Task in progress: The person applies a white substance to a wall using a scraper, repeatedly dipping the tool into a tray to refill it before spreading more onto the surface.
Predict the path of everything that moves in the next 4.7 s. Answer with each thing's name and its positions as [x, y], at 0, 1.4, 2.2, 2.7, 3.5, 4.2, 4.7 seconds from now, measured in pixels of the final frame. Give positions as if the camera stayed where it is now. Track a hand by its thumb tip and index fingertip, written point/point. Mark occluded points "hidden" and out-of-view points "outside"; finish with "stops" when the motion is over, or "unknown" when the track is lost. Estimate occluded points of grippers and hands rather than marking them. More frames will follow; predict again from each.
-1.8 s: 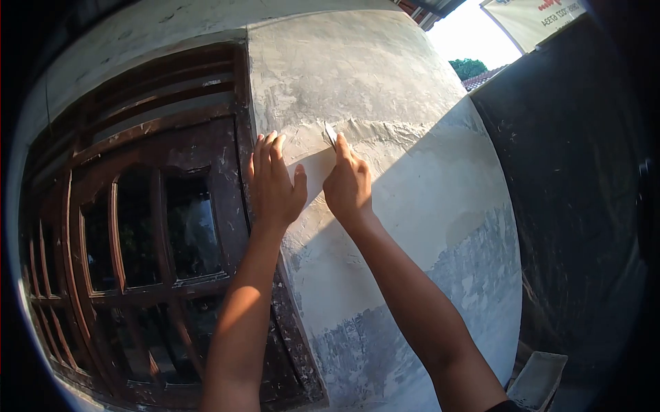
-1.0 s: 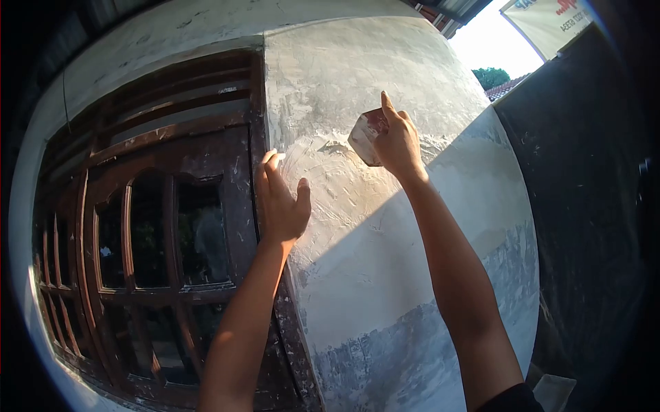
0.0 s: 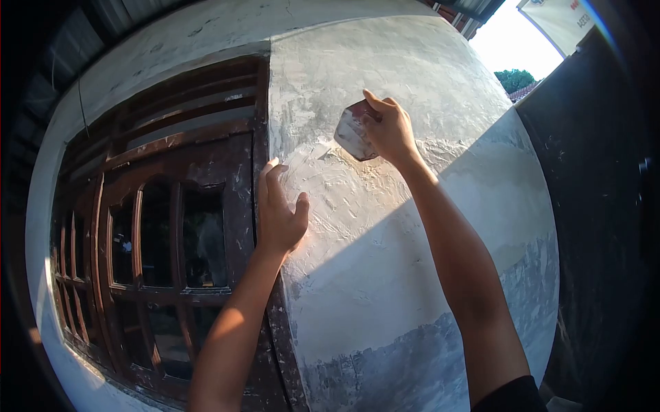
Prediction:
red plastic scraper: [358, 131] [351, 138] [376, 133] [404, 153] [396, 149] [391, 147] [426, 158]
left hand: [300, 195]/[284, 166] [299, 197]/[287, 168] [300, 199]/[290, 170] [300, 198]/[288, 170] [313, 187]/[294, 160] [319, 193]/[299, 166] [320, 195]/[299, 167]
right hand: [370, 120]/[369, 93] [371, 126]/[368, 100] [386, 126]/[389, 103] [406, 144]/[412, 121] [403, 138]/[406, 116] [399, 139]/[408, 118] [435, 155]/[447, 133]

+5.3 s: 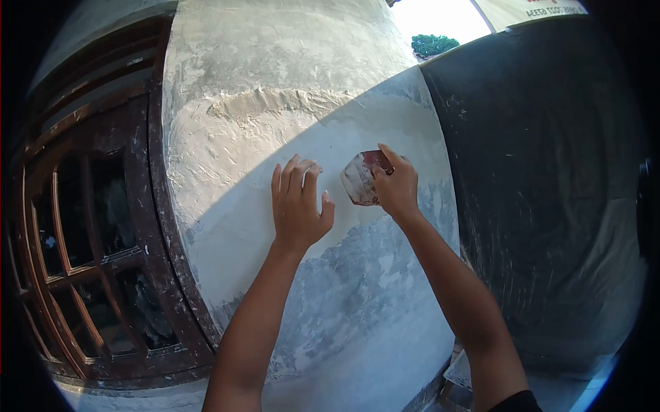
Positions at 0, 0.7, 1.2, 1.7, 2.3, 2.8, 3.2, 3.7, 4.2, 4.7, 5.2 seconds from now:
red plastic scraper: [366, 177] [494, 221] [508, 263] [492, 317] [479, 359] [482, 357] [481, 359] [487, 364] [487, 368] [487, 371] [481, 372]
left hand: [322, 195]/[316, 169] [465, 229]/[459, 215] [479, 270]/[475, 257] [469, 318]/[469, 308] [462, 365]/[461, 357] [454, 384]/[450, 380] [458, 372]/[455, 385] unknown
right hand: [380, 169]/[382, 145] [502, 215]/[503, 199] [514, 259]/[519, 247] [498, 313]/[502, 310] [485, 356]/[485, 353] [486, 356]/[484, 352] [486, 359]/[482, 355] [489, 366]/[490, 360] [488, 371]/[491, 366] stops

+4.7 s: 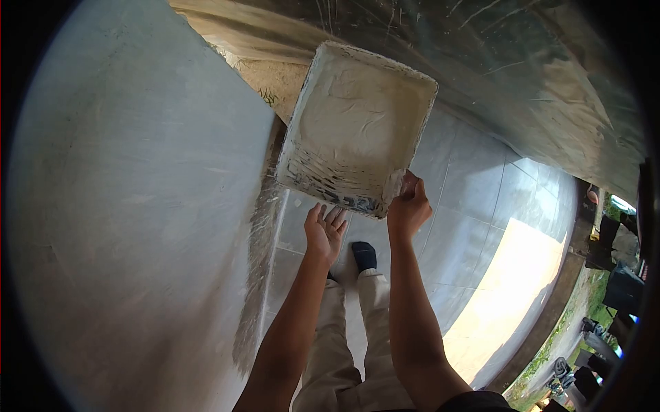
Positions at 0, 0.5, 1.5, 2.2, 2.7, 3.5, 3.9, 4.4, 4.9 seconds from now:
red plastic scraper: [398, 186] [379, 183] [372, 150] [368, 169] [359, 189] [381, 173] [466, 15] hidden hidden
right hand: [412, 192]/[410, 182] [399, 187]/[398, 176] [384, 144]/[373, 131] [378, 162]/[368, 149] [370, 177]/[360, 161] [394, 159]/[383, 147] [522, 36]/[496, 5] unknown

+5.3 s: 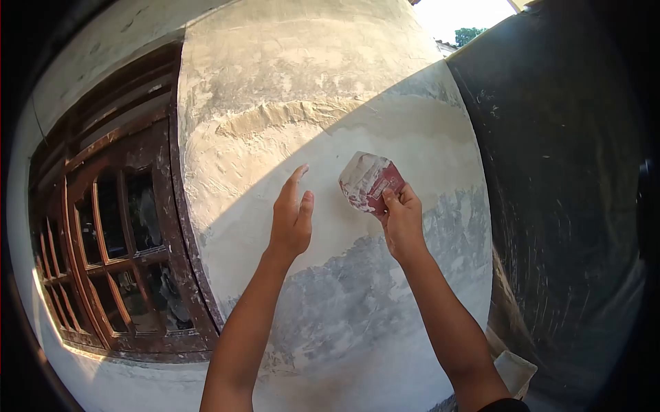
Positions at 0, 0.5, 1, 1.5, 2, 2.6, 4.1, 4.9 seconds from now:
red plastic scraper: [371, 183] [219, 138] [211, 145] [237, 120] [245, 97] [230, 103] [226, 117] [258, 123]
left hand: [308, 193]/[303, 167] [206, 190]/[190, 162] [187, 193]/[167, 176] [194, 192]/[170, 177] [204, 198]/[183, 175] stops
right hand: [386, 188]/[380, 178] [236, 155]/[229, 136] [204, 165]/[205, 142] [244, 118]/[237, 82] [248, 90]/[250, 62] [237, 94]/[238, 68] [234, 103]/[236, 75] [269, 116]/[277, 89]

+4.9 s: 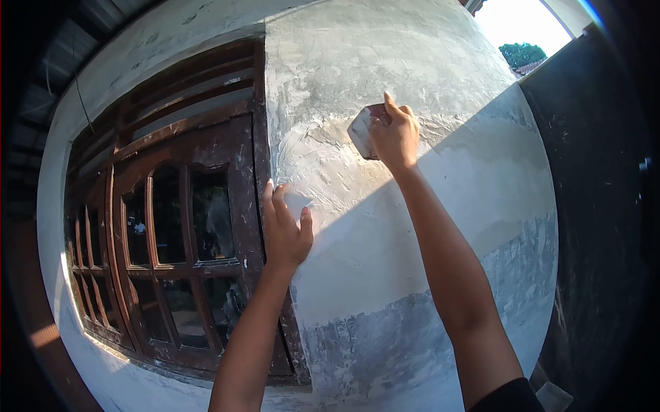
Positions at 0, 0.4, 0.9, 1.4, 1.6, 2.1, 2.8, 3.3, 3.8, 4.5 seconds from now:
red plastic scraper: [367, 132] [373, 128] [342, 116] [389, 125] [355, 126] [393, 132] [407, 140] [454, 198] [550, 243] [597, 308]
left hand: [303, 210]/[282, 184] [304, 210]/[284, 184] [303, 210]/[285, 185] [306, 210]/[287, 185] [308, 209]/[287, 184] [306, 211]/[287, 186] [304, 209]/[288, 184] [375, 228]/[369, 202] [522, 269]/[520, 249] [577, 312]/[576, 301]
right hand: [381, 126]/[389, 97] [380, 118]/[391, 94] [360, 105]/[370, 79] [390, 117]/[399, 94] [372, 116]/[383, 90] [393, 123]/[406, 99] [414, 135]/[429, 114] [469, 189]/[468, 166] [560, 234]/[560, 216] [605, 306]/[610, 287]

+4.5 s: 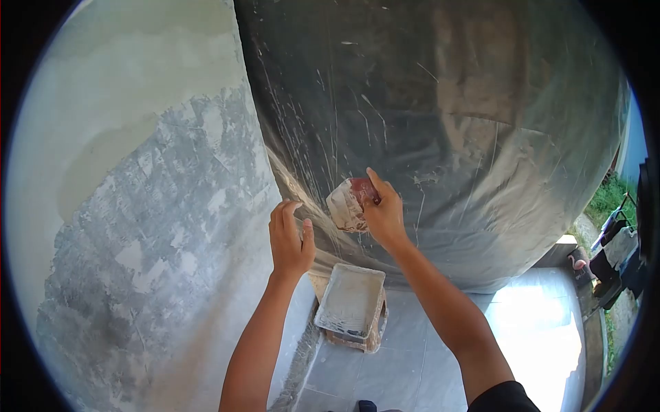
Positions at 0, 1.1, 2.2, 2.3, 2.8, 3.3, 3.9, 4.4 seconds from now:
red plastic scraper: [352, 204] [351, 313] [364, 309] [365, 311] [359, 317] [354, 303] stops
left hand: [308, 220]/[298, 203] [332, 325]/[331, 321] [335, 325]/[341, 335] [335, 325]/[341, 335] unknown
right hand: [367, 200]/[367, 172] [357, 310]/[357, 306] [365, 312]/[365, 304] [367, 314]/[368, 306] [366, 318]/[367, 314] [360, 302]/[357, 298] [356, 302]/[351, 298] [356, 308]/[351, 303]

